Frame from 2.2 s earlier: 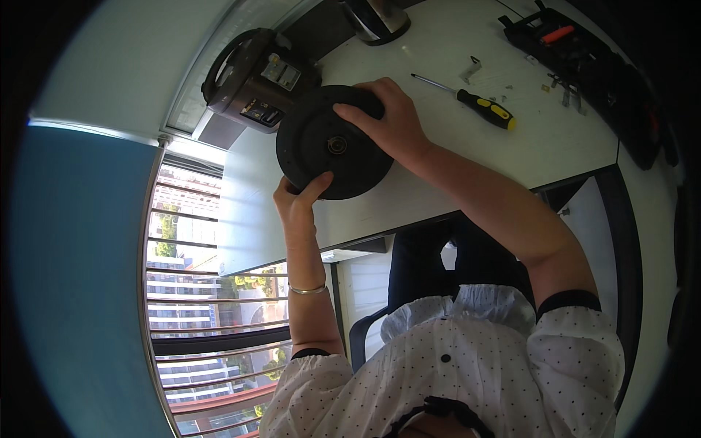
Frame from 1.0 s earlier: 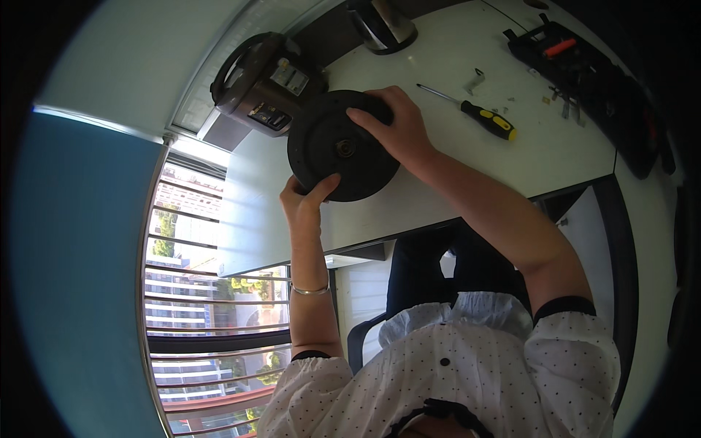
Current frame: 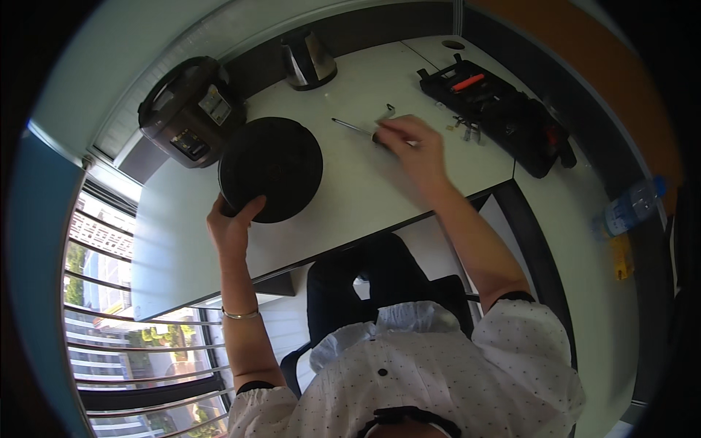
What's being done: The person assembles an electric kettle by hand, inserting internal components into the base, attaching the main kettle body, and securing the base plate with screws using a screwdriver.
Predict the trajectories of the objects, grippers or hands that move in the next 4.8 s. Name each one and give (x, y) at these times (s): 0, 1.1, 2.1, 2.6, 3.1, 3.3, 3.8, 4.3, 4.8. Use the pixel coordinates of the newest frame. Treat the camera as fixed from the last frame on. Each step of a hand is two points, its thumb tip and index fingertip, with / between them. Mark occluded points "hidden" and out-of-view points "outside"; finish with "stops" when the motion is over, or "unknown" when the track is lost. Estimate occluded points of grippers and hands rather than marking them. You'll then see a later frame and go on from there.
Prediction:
small silver screw: hidden hidden (315, 154) (277, 180) (253, 192) (257, 167) stops
right hand: (379, 132)/(380, 124) (430, 127)/(428, 124) (331, 154)/(328, 149) (288, 179)/(286, 174) (264, 188)/(263, 185) (269, 165)/(268, 161) (267, 156)/(267, 154) (267, 157)/(267, 154) (268, 158)/(267, 147)

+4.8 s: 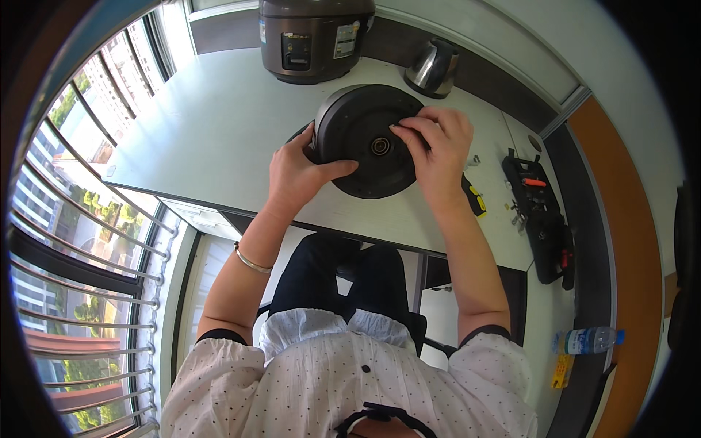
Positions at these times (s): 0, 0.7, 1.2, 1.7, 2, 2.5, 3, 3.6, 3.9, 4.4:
left hand: (352, 165)/(330, 134) (343, 163)/(323, 134) (350, 154)/(330, 135) (353, 143)/(332, 139) (353, 143)/(329, 137) (354, 147)/(331, 137) (353, 147)/(330, 138) (344, 145)/(330, 138) (352, 149)/(332, 139) (357, 151)/(333, 136)
right hand: (399, 130)/(410, 122) (388, 124)/(403, 91) (390, 120)/(406, 92) (393, 123)/(410, 94) (390, 135)/(413, 92) (387, 132)/(411, 95) (388, 134)/(416, 97) (400, 140)/(422, 117) (393, 137)/(399, 132) (397, 139)/(401, 140)

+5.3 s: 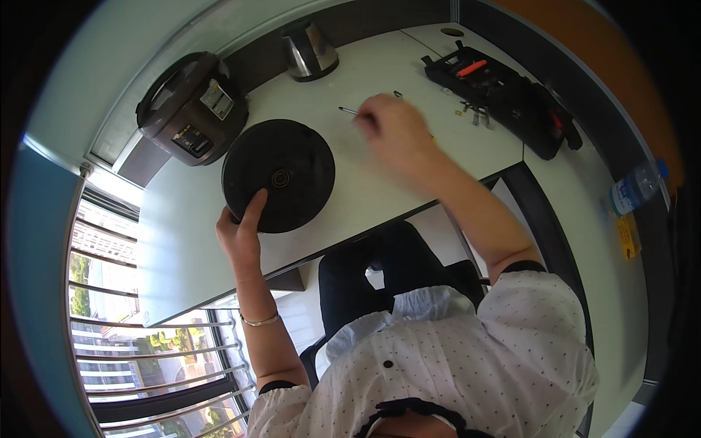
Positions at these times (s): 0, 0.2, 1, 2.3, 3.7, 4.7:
left hand: (260, 191)/(253, 197) (256, 190)/(251, 194) (245, 190)/(243, 192) (253, 193)/(248, 193) (252, 187)/(227, 174) (256, 190)/(228, 180)
right hand: (362, 121)/(364, 116) (441, 107)/(441, 107) (449, 104)/(456, 99) (258, 148)/(258, 124) (254, 141)/(257, 118) (257, 151)/(260, 124)

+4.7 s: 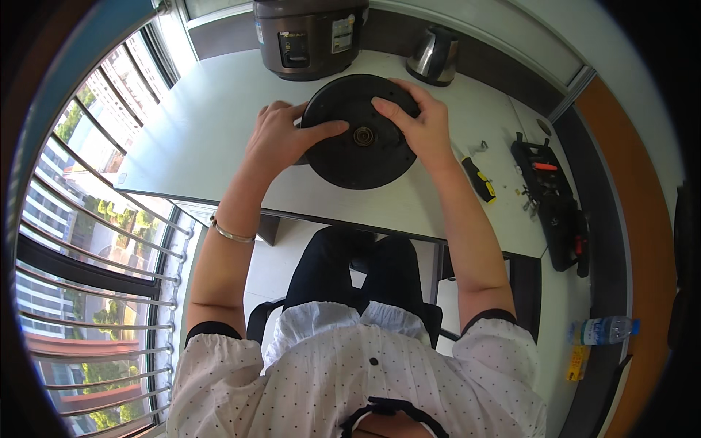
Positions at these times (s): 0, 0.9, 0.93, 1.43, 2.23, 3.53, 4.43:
left hand: (341, 133)/(311, 105) (356, 123)/(337, 81) (355, 123)/(337, 80) (350, 123)/(333, 84) (351, 115)/(336, 84) (360, 115)/(335, 81) (361, 114)/(334, 80)
right hand: (374, 104)/(386, 84) (382, 104)/(388, 82) (383, 104)/(388, 82) (431, 111)/(434, 98) (506, 188)/(505, 185) (393, 112)/(396, 106) (391, 118)/(391, 106)

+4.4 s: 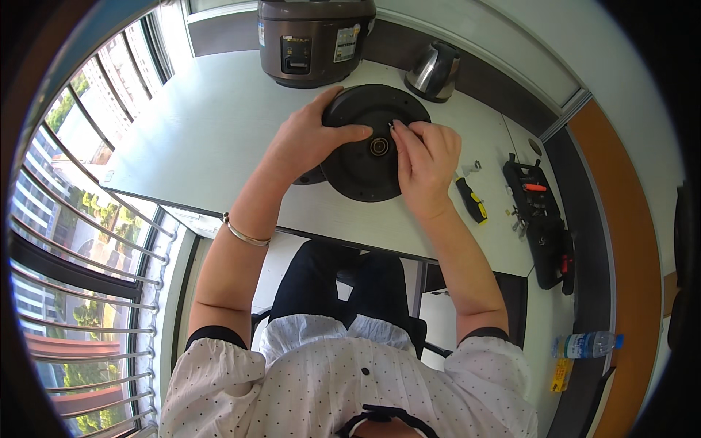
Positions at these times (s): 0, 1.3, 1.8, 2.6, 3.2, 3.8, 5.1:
black and yellow screwdriver: (464, 191) (464, 191) (464, 191) (464, 191) (490, 185) (484, 237) (463, 226)
right hand: (395, 137)/(397, 126) (391, 134)/(397, 129) (388, 135)/(396, 129) (473, 199)/(477, 183) (493, 204)/(495, 189) (479, 275)/(499, 263) (461, 269)/(480, 251)

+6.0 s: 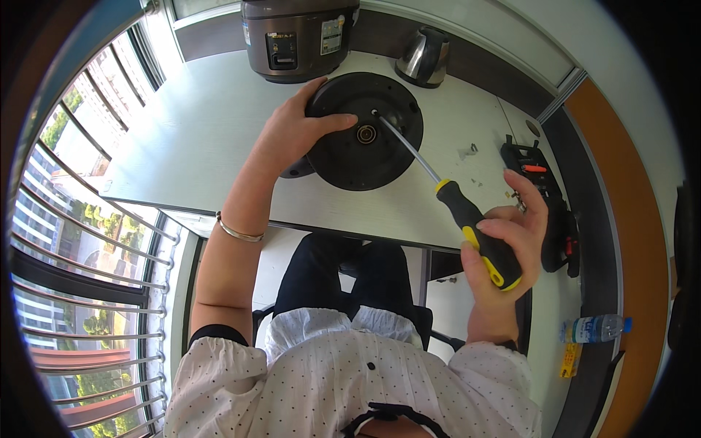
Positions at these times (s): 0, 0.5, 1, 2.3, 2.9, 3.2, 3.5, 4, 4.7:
steel kettle with round black base plate: (364, 131) (364, 132) (365, 133) (366, 143) (370, 150) stops
black and yellow screwdriver: (457, 201) (469, 187) (465, 189) (461, 217) (465, 233) (464, 234) (465, 233) (468, 235) (472, 241)
small silver screw: (375, 112) (375, 112) (379, 113) (393, 130) (399, 139) (396, 141) (394, 139) (395, 141) (401, 145)
left hand: (351, 120)/(325, 84) (351, 122)/(325, 86) (352, 123)/(327, 87) (356, 135)/(329, 90) (364, 146)/(331, 96) (366, 147)/(332, 98) (368, 148)/(334, 98) (373, 151)/(336, 100) (379, 155)/(344, 98)
right hand: (462, 244)/(483, 222) (486, 241)/(507, 208) (470, 237)/(490, 223) (468, 265)/(478, 234) (470, 271)/(491, 240) (477, 260)/(484, 238) (463, 265)/(479, 232) (480, 253)/(472, 240) (481, 243)/(470, 241)

